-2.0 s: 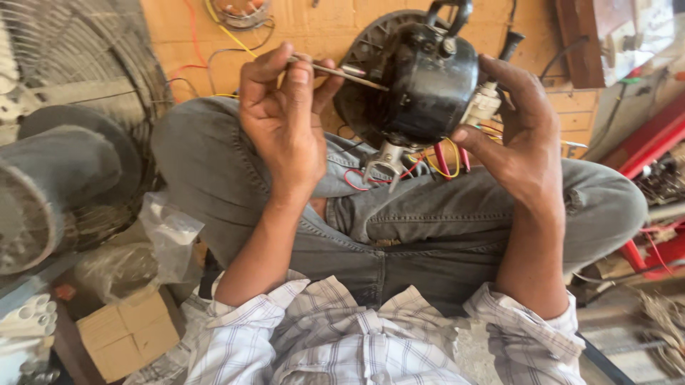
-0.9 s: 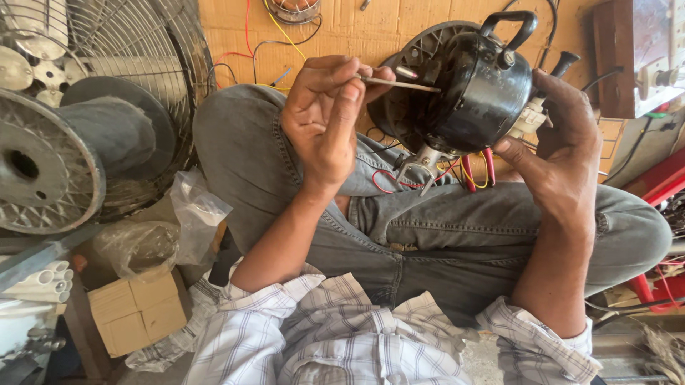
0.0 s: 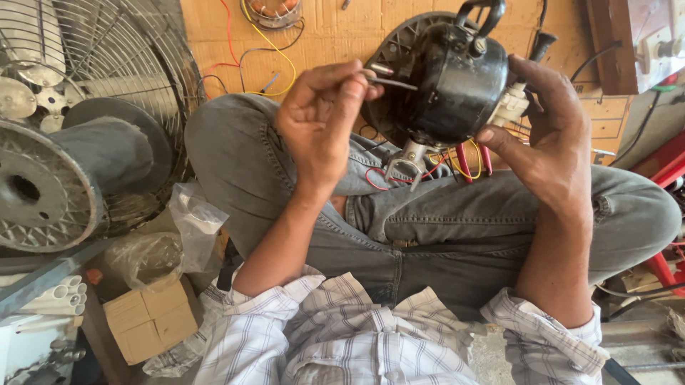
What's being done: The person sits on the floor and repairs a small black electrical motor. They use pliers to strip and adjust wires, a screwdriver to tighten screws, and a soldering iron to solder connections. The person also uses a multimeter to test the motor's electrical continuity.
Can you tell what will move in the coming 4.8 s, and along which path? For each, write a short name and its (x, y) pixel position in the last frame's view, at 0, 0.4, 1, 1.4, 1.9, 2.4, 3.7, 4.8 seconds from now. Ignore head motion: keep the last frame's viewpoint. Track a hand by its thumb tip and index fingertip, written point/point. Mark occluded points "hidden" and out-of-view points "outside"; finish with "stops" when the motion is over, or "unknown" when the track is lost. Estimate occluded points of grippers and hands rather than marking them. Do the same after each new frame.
black fan motor with white gearbox: (456, 86) (453, 86) (449, 82) (454, 76) (426, 75) (412, 72) (403, 73) (404, 74)
left hand: (358, 85)/(357, 68) (341, 76)/(341, 61) (353, 80)/(350, 71) (363, 89)/(362, 77) (353, 86)/(349, 69) (325, 64)/(334, 51) (310, 75)/(315, 56) (309, 74)/(315, 61)
right hand: (476, 138)/(517, 65) (469, 139)/(510, 66) (471, 139)/(514, 58) (472, 138)/(517, 54) (458, 134)/(508, 50) (438, 119)/(497, 66) (433, 119)/(475, 67) (437, 119)/(476, 66)

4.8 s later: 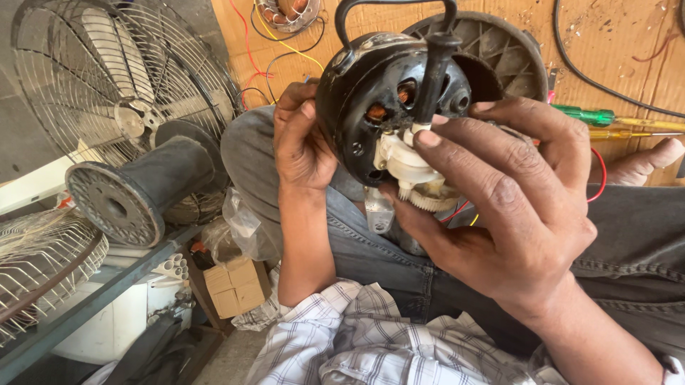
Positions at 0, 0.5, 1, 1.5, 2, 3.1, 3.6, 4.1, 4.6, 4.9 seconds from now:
black fan motor with white gearbox: (392, 109) (423, 115) (470, 125) (466, 123) (467, 117) (466, 120) stops
left hand: (309, 106)/(314, 90) (338, 130)/(343, 100) (396, 117)/(391, 100) (397, 111)/(393, 90) (401, 112)/(393, 95) (402, 109)/(392, 95) (400, 110)/(391, 96) (400, 114)/(391, 98) (399, 116)/(392, 100) (399, 117)/(396, 96)
right hand: (404, 183)/(427, 136) (454, 188)/(517, 142) (491, 194)/(587, 127) outside outside (527, 162)/(547, 159) (524, 165)/(548, 154) (526, 168)/(535, 167) (531, 154)/(542, 155) (533, 165)/(546, 159)

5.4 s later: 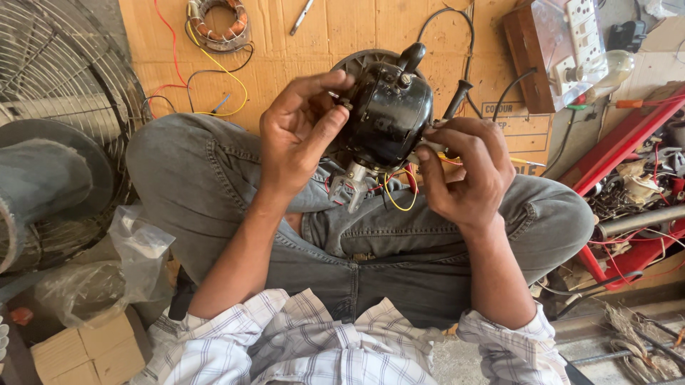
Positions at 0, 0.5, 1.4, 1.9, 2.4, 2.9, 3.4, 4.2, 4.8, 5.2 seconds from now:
black fan motor with white gearbox: (390, 117) (388, 117) (388, 116) (388, 115) (387, 113) (396, 111) (405, 120) (366, 122) (372, 124) (372, 121)
red-handled pliers: (410, 178) (410, 178) (410, 178) (410, 178) (410, 178) (410, 178) (410, 178) (373, 165) (290, 136) (283, 114)
left hand: (342, 113)/(339, 83) (336, 109)/(332, 80) (339, 110)/(334, 92) (339, 110)/(340, 104) (338, 106)/(339, 99) (333, 104)/(351, 88) (354, 123)/(356, 93) (397, 162)/(332, 111) (402, 167)/(340, 146) (406, 172)/(341, 147)
right hand: (428, 141)/(440, 135) (429, 140)/(441, 133) (427, 138)/(437, 133) (450, 125)/(449, 130) (434, 142)/(447, 124) (432, 141)/(446, 118) (509, 121)/(517, 109) (559, 96)/(554, 92) (411, 130)/(320, 94) (393, 117)/(319, 93)

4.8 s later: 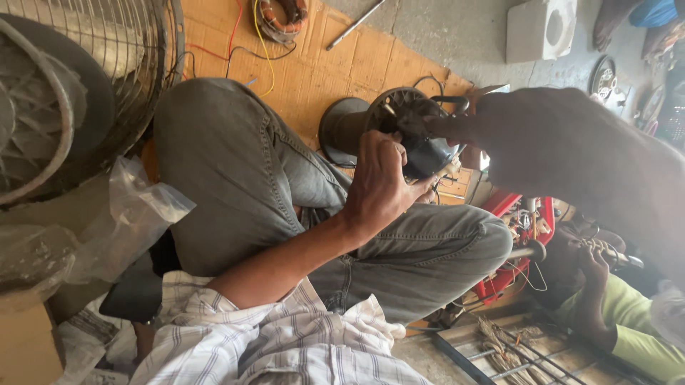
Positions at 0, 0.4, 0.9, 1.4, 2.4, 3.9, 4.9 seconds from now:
red-handled pliers: (455, 128) (447, 113) (513, 109) (417, 280) (448, 258) (420, 266) (574, 212)
left hand: (432, 183)/(403, 155) (436, 187)/(405, 156) (428, 183)/(403, 126) (426, 179)/(408, 115) (427, 182)/(411, 116) (418, 167)/(430, 163) (425, 176)/(406, 113)
right hand: (499, 149)/(415, 110) (486, 137)/(414, 109) (505, 157)/(506, 112) (416, 295)/(414, 267) (459, 175)/(470, 165) (395, 270)/(398, 267) (553, 211)/(554, 210)

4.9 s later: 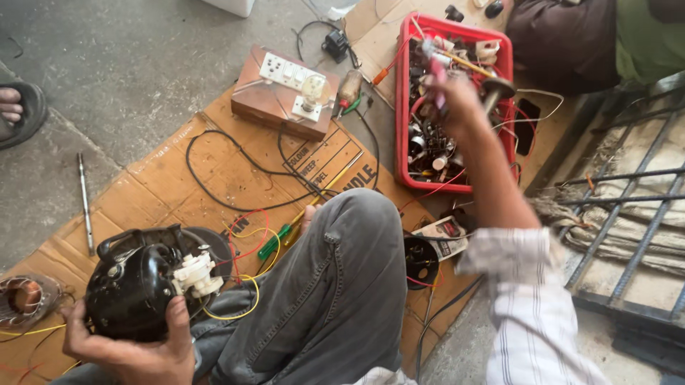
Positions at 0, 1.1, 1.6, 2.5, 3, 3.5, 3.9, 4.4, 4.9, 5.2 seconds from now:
black fan motor with white gearbox: (137, 289) (108, 284) (93, 308) (93, 309) (95, 309) (99, 305) (101, 304) (96, 307) stops
pink-handled combination pliers: hidden hidden hidden (255, 276) (245, 285) (255, 281) (240, 286) (262, 283) (248, 280) (243, 286)
left hand: (184, 300)/(80, 308) (155, 307)/(29, 299) (155, 319)/(6, 322) (161, 315)/(10, 327) (161, 315)/(16, 327) (164, 312)/(24, 324) (163, 311)/(27, 323) (160, 314)/(18, 328) stops

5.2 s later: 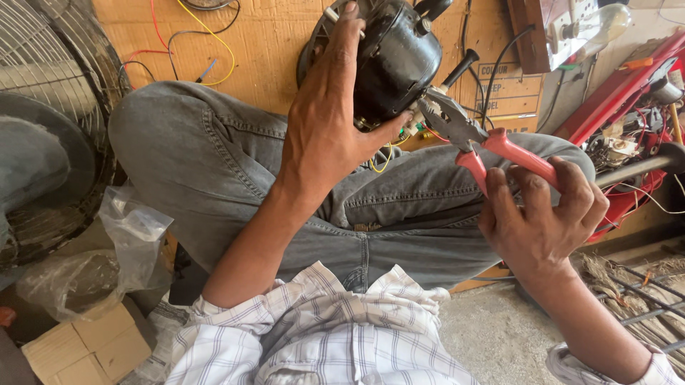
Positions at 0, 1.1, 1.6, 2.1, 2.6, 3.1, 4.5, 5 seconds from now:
black fan motor with white gearbox: (394, 62) (392, 61) (392, 66) (391, 67) (426, 59) (429, 75) (390, 75) (431, 45)
pink-handled combination pliers: (484, 150) (475, 149) (481, 147) (487, 152) (511, 144) (526, 130) (443, 184) (503, 187)
left hand: (404, 113)/(344, 19) (404, 112)/(342, 21) (402, 112)/(345, 23) (401, 113)/(343, 23) (477, 79)/outside outside/(369, 21) (386, 139)/(391, 32) (426, 112)/(400, 29)
right hand: (500, 181)/(497, 169) (482, 188)/(488, 177) (497, 179)/(499, 166) (499, 190)/(493, 179) (522, 194)/(504, 169) (532, 184)/(512, 166) (433, 237)/(435, 220) (476, 228)/(487, 204)

